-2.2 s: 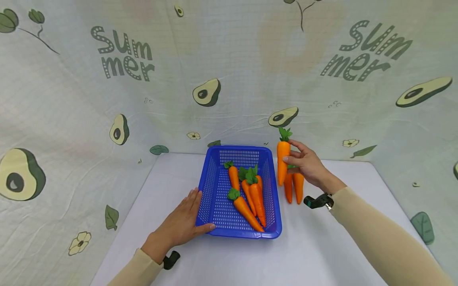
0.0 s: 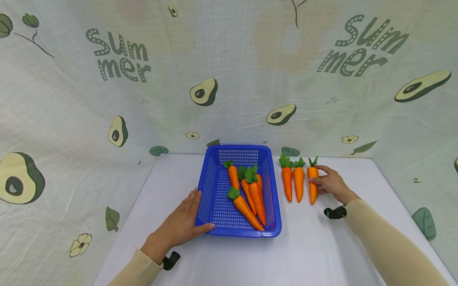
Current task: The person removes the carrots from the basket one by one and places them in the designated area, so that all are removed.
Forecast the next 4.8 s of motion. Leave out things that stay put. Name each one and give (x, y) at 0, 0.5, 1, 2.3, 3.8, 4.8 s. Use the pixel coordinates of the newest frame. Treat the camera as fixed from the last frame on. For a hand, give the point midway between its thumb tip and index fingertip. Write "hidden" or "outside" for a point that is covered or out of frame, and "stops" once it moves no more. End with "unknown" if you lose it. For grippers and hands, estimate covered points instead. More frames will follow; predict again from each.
right hand: (317, 174) (314, 175) (317, 175) (321, 172) (229, 155) (231, 163)

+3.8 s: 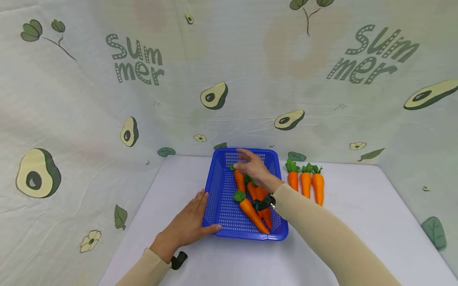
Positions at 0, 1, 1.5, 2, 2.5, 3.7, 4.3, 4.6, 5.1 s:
orange toy carrot with green leaves: (240, 180) (240, 180) (241, 183) (237, 184) (233, 187) (219, 187) (223, 183) (227, 180) (233, 178)
right hand: (237, 158) (238, 166) (240, 167) (238, 171) (232, 177) (219, 178) (224, 173) (228, 169) (235, 168)

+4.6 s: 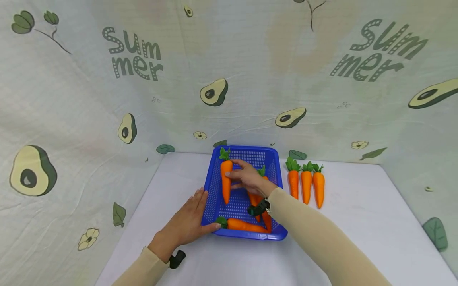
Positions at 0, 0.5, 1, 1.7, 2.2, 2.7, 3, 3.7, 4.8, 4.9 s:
orange toy carrot with green leaves: (226, 178) (234, 177) (244, 174) (267, 169) (286, 166) (308, 168) (320, 171) (341, 183) (336, 191) (336, 190)
right hand: (228, 168) (235, 166) (247, 162) (269, 157) (288, 154) (310, 156) (323, 158) (344, 173) (338, 183) (337, 183)

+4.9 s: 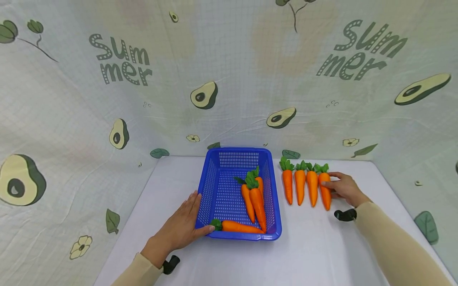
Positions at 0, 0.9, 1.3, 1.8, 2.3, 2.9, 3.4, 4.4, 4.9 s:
right hand: (330, 181) (331, 179) (334, 179) (336, 178) (324, 165) (281, 159) (246, 174) (223, 218) (226, 226)

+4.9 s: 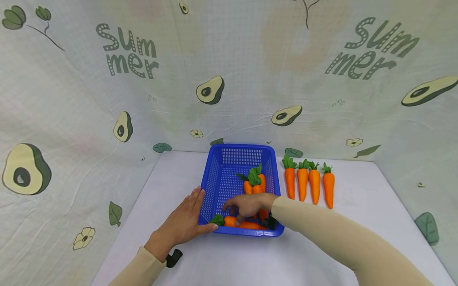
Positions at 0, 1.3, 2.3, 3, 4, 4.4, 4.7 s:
orange toy carrot with green leaves: (239, 224) (233, 206) (238, 188) (249, 185) (270, 170) (285, 169) (298, 169)
right hand: (229, 222) (226, 202) (236, 180) (249, 172) (273, 161) (290, 159) (302, 159)

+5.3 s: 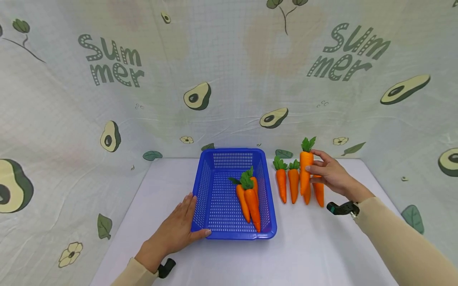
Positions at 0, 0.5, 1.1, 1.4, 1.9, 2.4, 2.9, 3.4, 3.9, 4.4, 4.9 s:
orange toy carrot with green leaves: (306, 169) (318, 171) (334, 179) (337, 183) (337, 188) (332, 188) stops
right hand: (311, 160) (324, 163) (340, 171) (343, 175) (342, 181) (338, 181) (338, 181) (339, 181) (341, 182) (343, 178) (329, 170)

